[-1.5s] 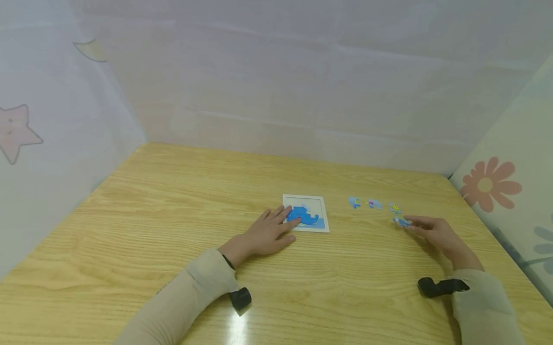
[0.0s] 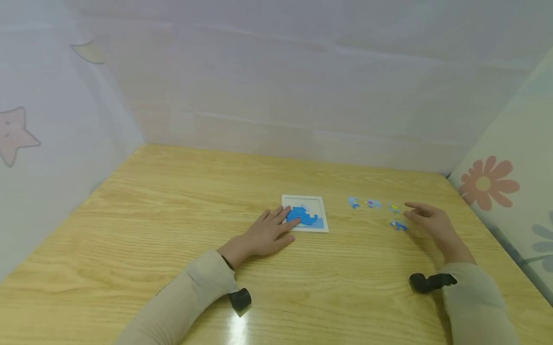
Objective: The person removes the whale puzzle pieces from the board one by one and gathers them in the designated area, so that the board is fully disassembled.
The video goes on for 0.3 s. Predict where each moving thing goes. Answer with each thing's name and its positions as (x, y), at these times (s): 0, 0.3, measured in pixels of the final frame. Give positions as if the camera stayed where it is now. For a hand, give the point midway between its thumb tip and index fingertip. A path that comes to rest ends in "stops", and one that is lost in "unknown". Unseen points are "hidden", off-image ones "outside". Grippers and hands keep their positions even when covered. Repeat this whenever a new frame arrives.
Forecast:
right hand: (398, 208) (368, 199)

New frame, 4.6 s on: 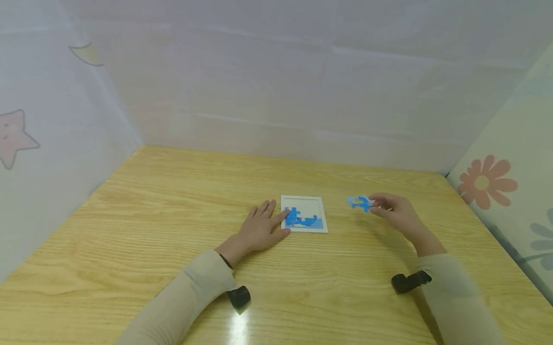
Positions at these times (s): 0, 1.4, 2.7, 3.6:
blue cross-shaped puzzle piece: (364, 203) (377, 219) (376, 221) hidden
right hand: (361, 203) (374, 219) (377, 212) (331, 198)

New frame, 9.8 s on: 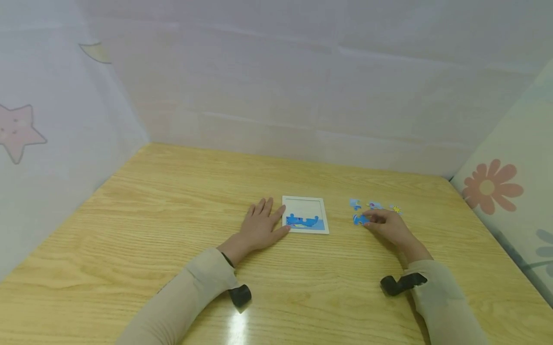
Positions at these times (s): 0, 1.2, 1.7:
right hand: (356, 220) (337, 214) unknown

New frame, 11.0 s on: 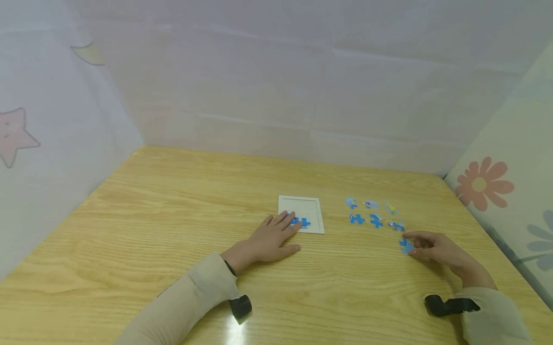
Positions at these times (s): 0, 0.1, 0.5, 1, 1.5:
right hand: (400, 242) (400, 242) (401, 237) (383, 223) unknown

